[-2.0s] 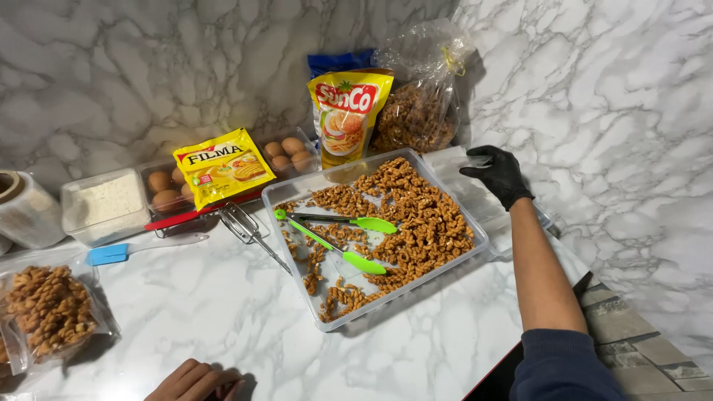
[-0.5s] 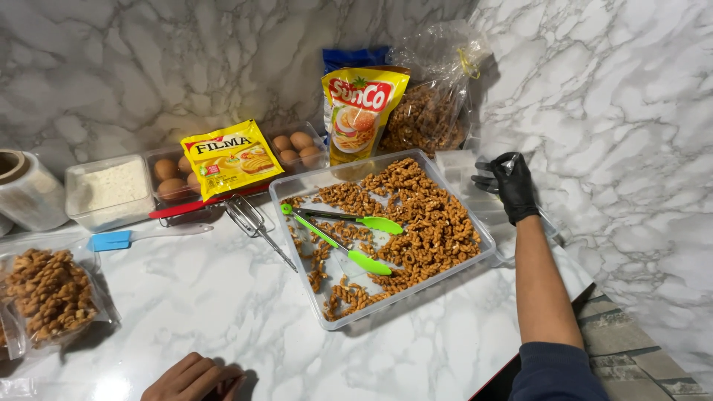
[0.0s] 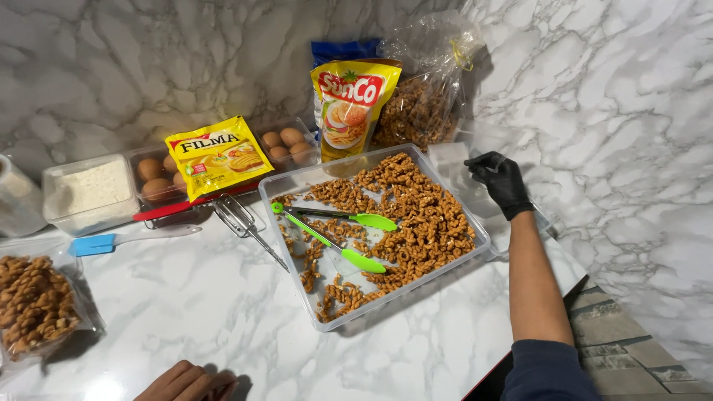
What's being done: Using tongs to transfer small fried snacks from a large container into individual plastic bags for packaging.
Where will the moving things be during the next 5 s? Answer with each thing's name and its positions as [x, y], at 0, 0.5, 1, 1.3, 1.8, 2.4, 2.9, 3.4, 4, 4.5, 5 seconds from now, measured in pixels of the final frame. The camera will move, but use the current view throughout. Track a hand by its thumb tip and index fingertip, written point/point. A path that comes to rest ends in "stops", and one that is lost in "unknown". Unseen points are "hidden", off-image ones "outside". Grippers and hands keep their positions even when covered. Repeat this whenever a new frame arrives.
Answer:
clear plastic zip bag: [474, 187] [508, 136] [362, 167] [164, 299] [213, 334] [208, 349] [204, 352] [212, 361] [214, 358] [215, 363] [221, 268]
left hand: [232, 379]/[230, 377] [232, 375]/[229, 374] [208, 356]/[206, 343] [115, 312]/[114, 280] [167, 317]/[183, 314] [167, 321]/[187, 310] [163, 322]/[182, 311] [163, 320]/[181, 309] [168, 313]/[183, 300] [185, 319]/[195, 304] [166, 320]/[132, 279]
right hand: [471, 171]/[472, 164] [495, 143]/[487, 146] [362, 178]/[350, 170] [184, 299]/[187, 290] [201, 263]/[189, 253] [190, 280]/[182, 271] [191, 285]/[185, 270] [198, 290]/[185, 276] [202, 295]/[198, 288] [206, 301]/[212, 289] [207, 253]/[219, 251]

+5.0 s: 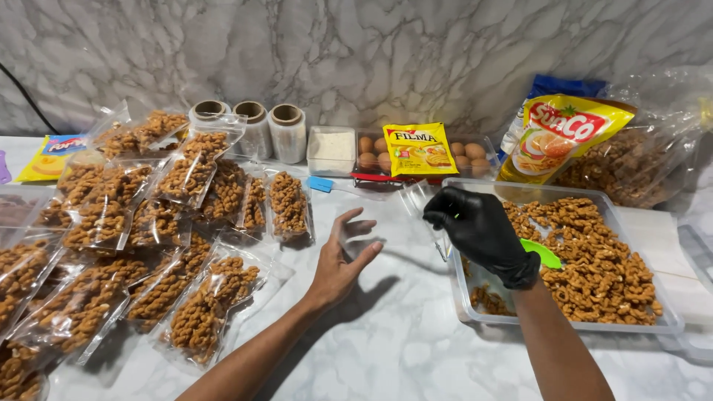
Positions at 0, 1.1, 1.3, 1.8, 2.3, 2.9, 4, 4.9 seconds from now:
clear plastic zip bag: [426, 226] [387, 302] [384, 305] [386, 305] [350, 306] [344, 307] [336, 292] [341, 296]
left hand: [382, 246]/[362, 212] [388, 251]/[389, 258] [391, 255]/[388, 264] [363, 233]/[380, 221] [384, 245]/[391, 250] [385, 243]/[384, 257] [382, 239]/[380, 251] [388, 252]/[388, 252]
right hand: [421, 212]/[429, 214] [395, 248]/[394, 245] [393, 246]/[393, 248] [379, 257]/[385, 254] [382, 246]/[381, 248] [374, 262]/[380, 254] [375, 259]/[379, 253] [373, 255]/[367, 251]

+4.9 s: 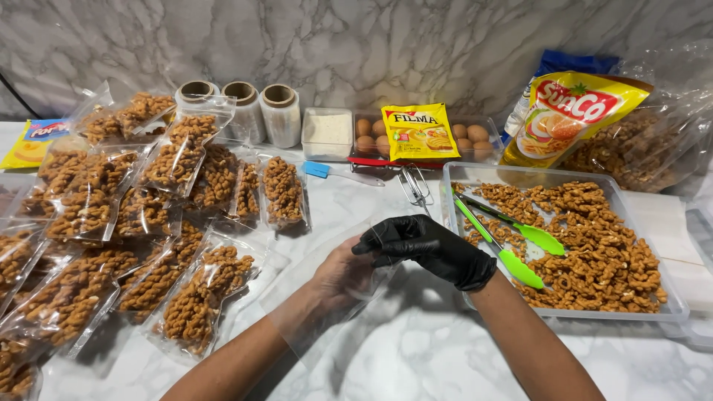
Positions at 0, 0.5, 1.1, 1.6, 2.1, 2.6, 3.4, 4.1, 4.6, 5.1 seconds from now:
clear plastic zip bag: [336, 287] [366, 192] [378, 274] [389, 248] [401, 226] [396, 232] [414, 271] [408, 292] [405, 264] [410, 258]
left hand: [387, 243]/[387, 242] [379, 242]/[382, 228] [400, 274]/[382, 242] [385, 253]/[382, 212] [402, 262]/[354, 196] [372, 230]/[360, 204] [418, 310]/[430, 219] [409, 328]/[423, 298] [398, 290]/[425, 260] [397, 276]/[425, 254]
right hand: [371, 247]/[364, 242] [417, 248]/[399, 198] [374, 335]/[355, 272] [393, 299]/[379, 232] [421, 258]/[411, 206] [419, 270]/[405, 217] [409, 305]/[397, 282] [423, 308]/[413, 307] [435, 256]/[441, 270] [427, 248]/[447, 263]

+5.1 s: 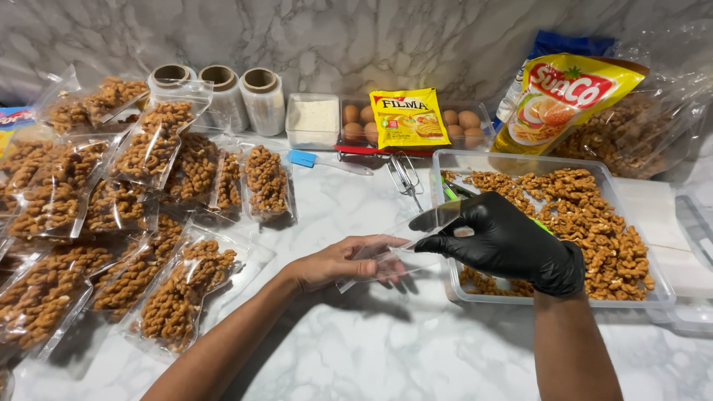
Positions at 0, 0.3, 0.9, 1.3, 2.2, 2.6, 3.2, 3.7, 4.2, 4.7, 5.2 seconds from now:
clear plastic zip bag: [396, 251] [393, 255] [409, 241] [423, 242] [413, 198] [407, 201] [406, 297] [405, 367] [365, 300] [367, 271] [364, 261]
green-tipped tongs: [474, 197] [474, 197] [474, 197] [474, 197] [487, 220] [493, 212] [555, 172] [568, 174] [590, 178] [576, 181] [577, 165]
left hand: [383, 270]/[412, 246] [378, 301]/[408, 255] [366, 268]/[413, 243] [387, 283]/[423, 216] [431, 255]/[431, 150] [413, 245]/[426, 148] [455, 381]/[457, 357] [416, 397]/[412, 330] [429, 313]/[394, 234] [417, 299]/[409, 206] [417, 293]/[405, 209]
right hand: [412, 241]/[433, 256] [412, 241]/[414, 262] [436, 187]/[418, 213] [448, 214]/[441, 243] [460, 225]/[472, 190] [467, 215]/[475, 188] [523, 176]/[532, 139] [539, 180]/[554, 142] [570, 189]/[575, 161] [553, 192]/[557, 171] [562, 180]/[564, 156]

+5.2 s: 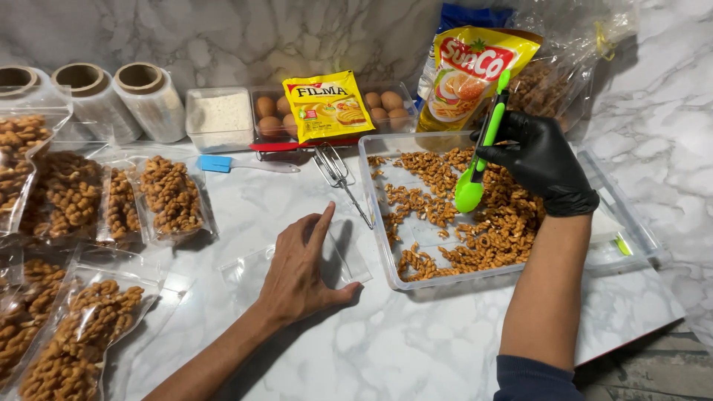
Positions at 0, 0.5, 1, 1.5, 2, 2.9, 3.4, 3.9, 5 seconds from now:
clear plastic zip bag: [295, 267] [302, 258] [304, 246] [287, 220] [284, 224] [299, 190] [297, 192] [308, 170] [311, 167]
green-tipped tongs: [486, 139] [529, 110] [404, 144] [375, 152] [346, 164] [342, 165] [337, 168] [387, 136] [385, 138]
twisted fried snack piece: hidden hidden [318, 240] [274, 250] hidden hidden hidden [284, 203] [291, 193]
left hand: [357, 289]/[331, 204] [357, 278]/[328, 199] [358, 267]/[311, 189] [331, 233]/[270, 166] [325, 223]/[298, 184] [297, 215]/[265, 161] [304, 218]/[258, 158] [299, 218]/[225, 159] [270, 196]/[265, 176]
right hand: [478, 153]/[477, 130] [517, 133]/[529, 96] [396, 161]/[394, 124] [378, 163]/[379, 122] [323, 177]/[334, 157] [341, 157]/[350, 130] [335, 164]/[344, 140] [388, 139]/[397, 115] [374, 143]/[387, 124]

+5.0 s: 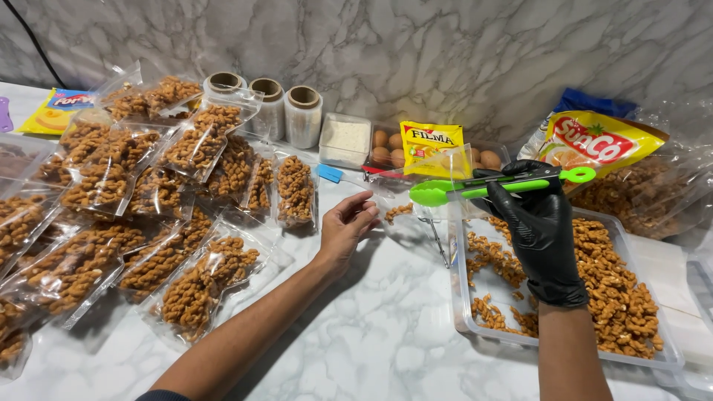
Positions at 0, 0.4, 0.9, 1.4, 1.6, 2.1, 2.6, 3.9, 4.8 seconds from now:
clear plastic zip bag: [421, 195] [420, 196] [418, 194] [427, 198] [431, 199] [417, 200] [419, 200] [427, 235] [419, 233]
green-tipped tongs: [501, 186] [497, 189] [494, 187] [503, 185] [507, 184] [492, 189] [501, 189] [482, 208] [451, 223]
twisted fried snack piece: [398, 212] [398, 211] [393, 212] [400, 218] [398, 221] [386, 217] [386, 219] [385, 251] hidden
left hand: [374, 210]/[372, 193] [374, 206]/[366, 198] [367, 205]/[365, 199] [394, 226]/[385, 210] [390, 227]/[387, 212] [376, 227]/[375, 211] [372, 207]/[366, 215] [408, 290]/[398, 192] [413, 274]/[405, 211]
right hand: [491, 187]/[507, 174] [482, 187]/[504, 173] [478, 183]/[497, 173] [490, 177]/[513, 168] [496, 183]/[512, 174] [480, 190]/[496, 176] [486, 191]/[502, 177] [489, 220]/[496, 198] [452, 228]/[458, 189]

